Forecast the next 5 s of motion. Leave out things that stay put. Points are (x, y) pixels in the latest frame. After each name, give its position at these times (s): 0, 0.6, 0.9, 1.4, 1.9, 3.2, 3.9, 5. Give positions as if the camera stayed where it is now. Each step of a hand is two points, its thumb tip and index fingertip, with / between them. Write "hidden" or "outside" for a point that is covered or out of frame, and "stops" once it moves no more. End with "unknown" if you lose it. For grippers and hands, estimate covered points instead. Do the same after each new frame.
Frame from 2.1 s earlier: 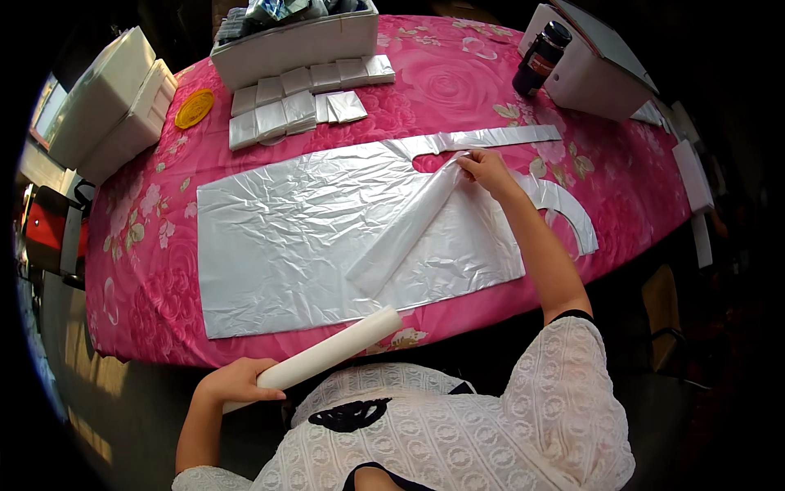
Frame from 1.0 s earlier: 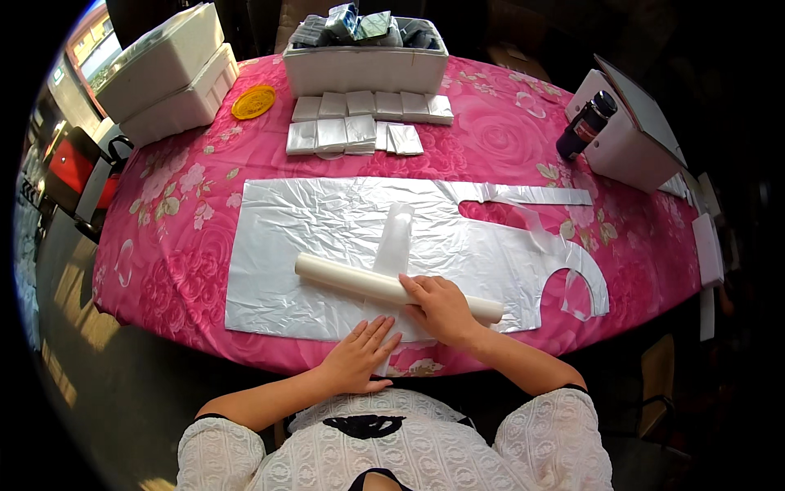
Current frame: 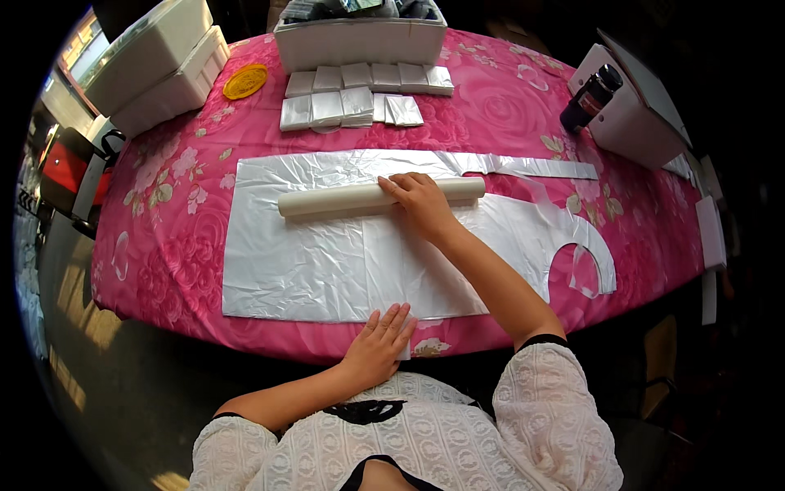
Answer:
thin white plastic apron: (385, 268) (384, 272) (385, 269) (384, 274) (381, 247) (384, 298) (378, 265) (385, 281)
left hand: (397, 359)/(411, 321) (374, 355)/(391, 345) (375, 343)/(387, 318) (368, 312)/(379, 285) (403, 308)/(382, 254) (370, 342)/(376, 320) (368, 278)/(350, 248) (373, 305)/(351, 268)
right hand: (400, 203)/(382, 180) (417, 318)/(383, 303) (404, 315)/(383, 296) (406, 293)/(398, 283) (399, 255)/(407, 268) (405, 304)/(387, 299) (395, 266)/(403, 280) (374, 270)/(373, 240)

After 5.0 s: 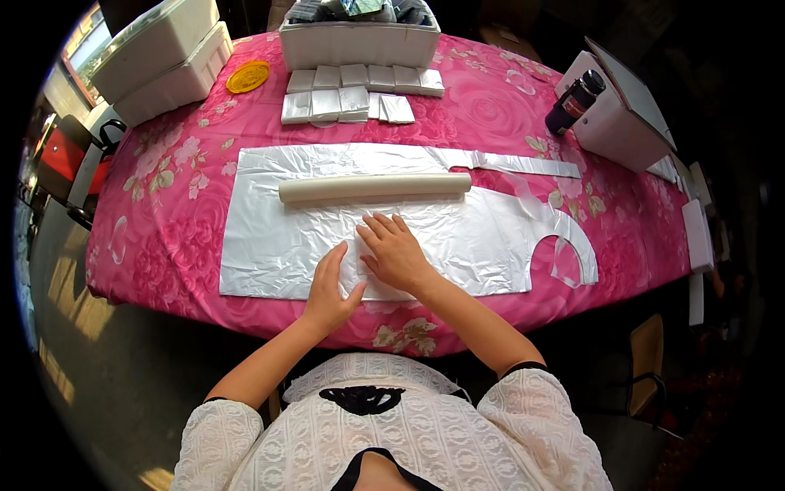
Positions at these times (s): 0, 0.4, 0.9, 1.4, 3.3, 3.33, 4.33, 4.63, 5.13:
white roller tube: (374, 185) (374, 185) (374, 185) (374, 185) (437, 246) (438, 246) (436, 244) (447, 250) (444, 248)
thin white plastic apron: (378, 265) (300, 364) (410, 107) (391, 104) stops
thin white plastic apron: (411, 217) (411, 217) (411, 217) (411, 217) (444, 246) (446, 247) (348, 232) (371, 231) (389, 232)
left hand: (365, 288)/(346, 253) (301, 348)/(306, 346) (338, 290)/(336, 256) (332, 289)/(333, 255) (444, 273)/(445, 228) (447, 272)/(447, 229) (242, 238)/(244, 240) (319, 214)/(326, 194) (422, 267)/(425, 229)
right hand: (367, 256)/(368, 227) (293, 348)/(281, 319) (409, 112)/(416, 112) (421, 165)/(429, 143) (575, 242)/(580, 236) (575, 242)/(579, 238) (431, 332)/(444, 335) (439, 337)/(449, 341) (439, 269)/(452, 281)

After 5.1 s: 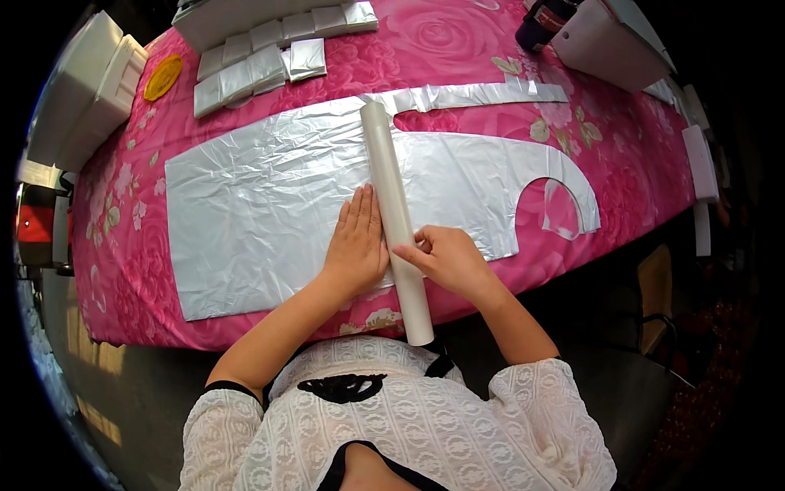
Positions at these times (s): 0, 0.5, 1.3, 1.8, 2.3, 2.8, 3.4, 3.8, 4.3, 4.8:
white roller tube: (395, 221) (395, 215) (395, 215) (398, 217) (281, 242) (233, 248) (203, 234) (242, 169) (227, 171) (228, 163)
thin white plastic apron: (325, 215) (339, 204) (322, 194) (303, 212) (257, 221) (236, 217) (209, 199) (252, 132) stops
left hand: (380, 240)/(375, 195) (384, 243)/(376, 196) (273, 200)/(265, 182) (160, 269)/(160, 266) (176, 265)/(174, 252) (231, 333)/(225, 321) (244, 350)/(241, 318) (276, 307)/(278, 275) (285, 302)/(272, 275) (277, 292)/(261, 276)
right hand: (396, 246)/(419, 250) (524, 72)/(500, 62) (263, 233)/(253, 167) (399, 271)/(385, 224) (277, 349)/(250, 327) (235, 279)/(217, 253) (184, 254)/(200, 206) (194, 201)/(221, 165) (272, 237)/(263, 211) (258, 236)/(243, 209)

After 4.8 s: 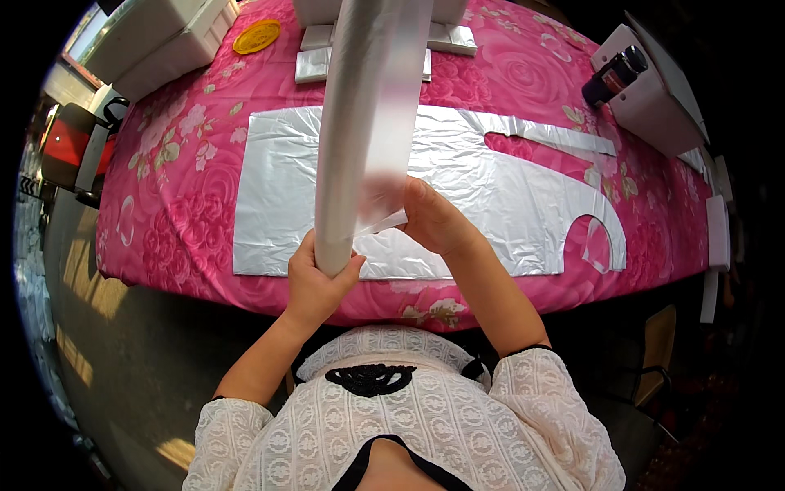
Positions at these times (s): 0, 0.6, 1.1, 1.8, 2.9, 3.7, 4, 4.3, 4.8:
white roller tube: (345, 129) (376, 168) (372, 212) (363, 266) (361, 310) (418, 222) (515, 173) (444, 221) (412, 128)
thin white plastic apron: (372, 110) (383, 139) (384, 184) (382, 237) (447, 185) (403, 200) (404, 201) (400, 197) (397, 214)
left hand: (361, 261)/(345, 244) (346, 306)/(386, 288) (357, 263)/(360, 275) (330, 331)/(340, 330) (297, 344)/(304, 325) (404, 324)/(411, 267) (404, 331)/(415, 273) (408, 319)/(415, 265) (410, 324)/(421, 281)
right hand: (387, 197)/(362, 172) (371, 266)/(354, 239) (372, 292)/(380, 265) (423, 170)/(429, 161) (503, 121)/(501, 122) (426, 206)/(423, 179) (509, 181)/(518, 156) (455, 235)/(442, 204) (413, 135)/(399, 109)

